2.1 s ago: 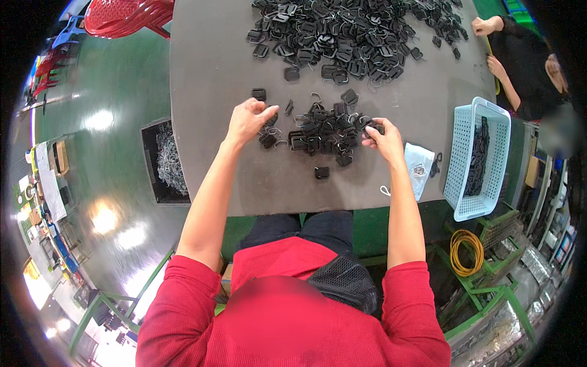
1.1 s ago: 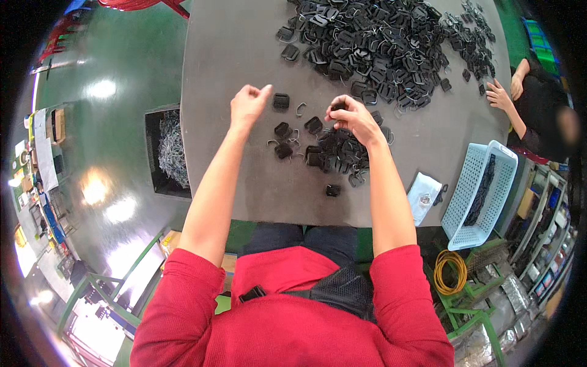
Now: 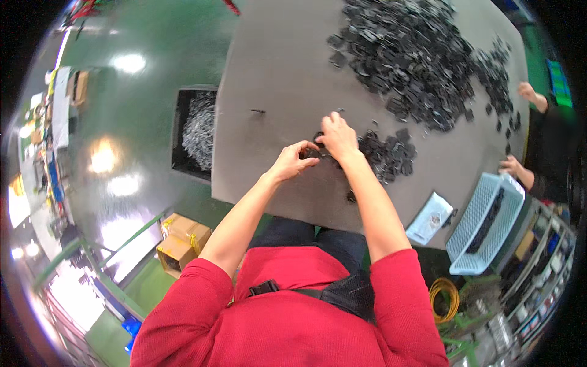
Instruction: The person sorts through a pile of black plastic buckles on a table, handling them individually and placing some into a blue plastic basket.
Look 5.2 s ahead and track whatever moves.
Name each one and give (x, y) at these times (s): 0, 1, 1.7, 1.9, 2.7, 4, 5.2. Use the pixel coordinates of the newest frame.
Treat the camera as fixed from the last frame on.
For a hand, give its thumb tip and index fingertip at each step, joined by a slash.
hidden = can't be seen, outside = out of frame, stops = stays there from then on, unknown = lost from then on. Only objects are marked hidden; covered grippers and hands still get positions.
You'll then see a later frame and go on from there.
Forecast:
handful of black buckles: (309, 153) (301, 147) (328, 153) (322, 160) hidden hidden hidden
handful of black buckles: (319, 139) (361, 146) (405, 203) (377, 187) hidden hidden hidden
left hand: (315, 159)/(314, 150) (310, 130)/(315, 135) (339, 154)/(331, 154) (338, 146)/(338, 152) (396, 139)/(388, 121) (490, 228)/(485, 218) (370, 105)/(371, 100)
right hand: (320, 139)/(328, 125) (359, 153)/(366, 138) (408, 187)/(404, 192) (374, 190)/(383, 191) (406, 154)/(413, 149) (495, 239)/(495, 237) (394, 126)/(395, 122)

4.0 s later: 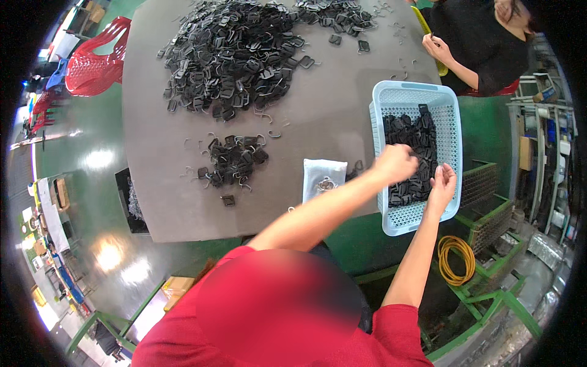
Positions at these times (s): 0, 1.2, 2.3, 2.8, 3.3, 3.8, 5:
handful of black buckles: hidden (206, 130) (242, 154) (204, 161) (240, 159) (246, 177) (206, 140)
handful of black buckles: hidden (233, 125) (255, 139) (270, 144) (272, 147) (276, 138) (269, 107)
left hand: (409, 157)/(401, 151) (206, 123)/(208, 119) (244, 152)/(237, 148) (203, 151)/(208, 146) (244, 155)/(238, 158) (247, 177)/(245, 176) (214, 139)/(209, 134)
right hand: (437, 166)/(441, 164) (237, 126)/(241, 121) (254, 137)/(262, 135) (264, 136)/(261, 134) (269, 154)/(274, 144) (267, 129)/(264, 126) (256, 109)/(261, 105)

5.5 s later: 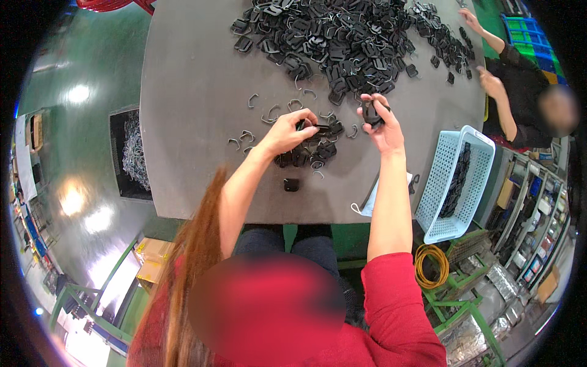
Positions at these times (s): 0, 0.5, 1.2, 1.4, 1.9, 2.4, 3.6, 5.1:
handful of black buckles: (306, 126) (314, 92) hidden hidden hidden hidden hidden hidden
handful of black buckles: (372, 112) (347, 86) (451, 196) (450, 203) hidden hidden hidden hidden
handful of black buckles: hidden hidden hidden hidden hidden (312, 131) (267, 151) (253, 148)
handful of black buckles: hidden hidden hidden hidden hidden (364, 138) (362, 151) (342, 141)
left hand: (317, 130)/(315, 122) (319, 80)/(313, 80) (448, 172)/(438, 168) (467, 185)/(458, 171) (314, 134)/(310, 118) (310, 133)/(311, 126) (277, 131)/(275, 134) (248, 142)/(249, 146)
right hand: (374, 100)/(372, 97) (343, 91)/(353, 83) (457, 188)/(456, 184) (458, 194)/(459, 191) (357, 120)/(358, 109) (354, 125)/(356, 125) (357, 140)/(353, 135) (338, 137)/(335, 136)

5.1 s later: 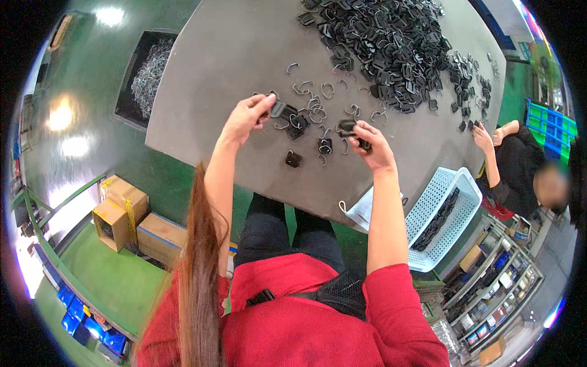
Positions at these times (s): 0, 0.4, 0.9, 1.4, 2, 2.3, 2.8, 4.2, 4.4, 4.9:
black plastic buckle: (293, 160) (293, 160) (293, 160) (293, 160) (290, 154) (321, 150) hidden hidden hidden hidden
black plastic buckle: (325, 146) (325, 146) (325, 146) (325, 146) (325, 146) (325, 146) (325, 146) (412, 177) (434, 205) hidden
bunch of metal hooks: (314, 101) (314, 101) (314, 101) (314, 101) (314, 101) (314, 101) (314, 101) (291, 100) (277, 94) (236, 93)
handful of black buckles: (273, 108) (274, 107) (257, 116) (266, 143) (281, 153) (289, 159) hidden hidden hidden hidden
handful of black buckles: (356, 134) (306, 124) (330, 122) (359, 136) (300, 127) (341, 147) (433, 232) hidden hidden hidden
left hand: (272, 100)/(269, 105) (282, 109)/(277, 102) (264, 107)/(265, 103) (282, 134)/(273, 140) (286, 152)/(281, 150) (320, 146)/(313, 146) (444, 217)/(441, 201) (374, 137)/(386, 121) (342, 93)/(343, 72) (344, 166)/(357, 149)
right hand: (353, 129)/(351, 127) (302, 131)/(315, 117) (334, 120)/(336, 116) (353, 123)/(351, 121) (299, 135)/(305, 123) (344, 150)/(343, 153) (441, 224)/(439, 222) (415, 178)/(417, 176) (437, 208)/(438, 207) (436, 231)/(443, 229)

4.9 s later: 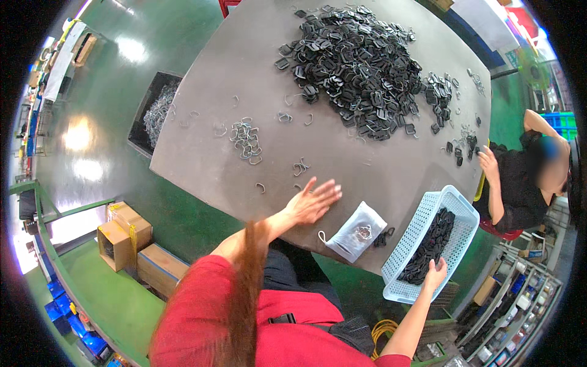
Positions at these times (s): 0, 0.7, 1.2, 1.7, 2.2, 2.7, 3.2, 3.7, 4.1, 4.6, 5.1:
bunch of black buckles: hidden hidden hidden hidden hidden hidden (323, 99) (302, 137) (297, 141) stops
handful of black buckles: hidden hidden hidden hidden hidden hidden hidden hidden hidden (280, 96) (292, 111)
handful of black buckles: hidden hidden hidden hidden hidden hidden hidden (341, 159) (345, 153) (349, 145) (325, 134)
left hand: (324, 198)/(335, 180) (267, 166)/(274, 145) (237, 138)/(243, 119) (178, 110)/(176, 96) (201, 94)/(202, 78) (245, 62)/(248, 58) (325, 91)/(323, 87) (285, 106)/(281, 109) (296, 93)/(288, 96) (294, 95)/(297, 95) (293, 113)/(282, 103)
right hand: (432, 261)/(440, 258) (410, 269)/(416, 265) (401, 259)/(407, 252) (394, 247)/(400, 240) (377, 237)/(384, 229) (333, 158)/(349, 150) (310, 108)/(332, 96) (334, 160)/(341, 157) (351, 140)/(349, 146) (346, 130)/(343, 132) (312, 135)/(320, 136)

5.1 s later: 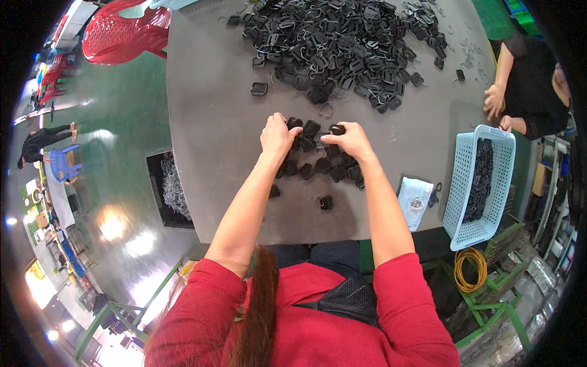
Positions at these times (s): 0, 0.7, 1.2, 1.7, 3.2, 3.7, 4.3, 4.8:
black plastic buckle: (259, 89) (259, 89) (259, 89) (259, 89) (259, 89) (276, 107) hidden hidden
handful of black buckles: (293, 124) (311, 128) (435, 155) hidden hidden hidden hidden hidden
handful of black buckles: (338, 130) (345, 133) (450, 179) hidden hidden hidden hidden hidden
handful of black buckles: hidden hidden hidden hidden (327, 151) (361, 161) (322, 165) (340, 166)
left hand: (295, 125)/(280, 121) (316, 134)/(302, 125) (441, 166)/(436, 155) (380, 158)/(380, 140) (260, 92)/(245, 96) (265, 106)/(262, 107) (285, 149)/(270, 153) (273, 140)/(252, 134)
right hand: (326, 140)/(334, 133) (346, 139)/(351, 124) (452, 172)/(451, 168) (422, 157)/(427, 149) (321, 155)/(337, 141) (359, 155)/(352, 146) (320, 166)/(330, 157) (338, 172)/(348, 160)

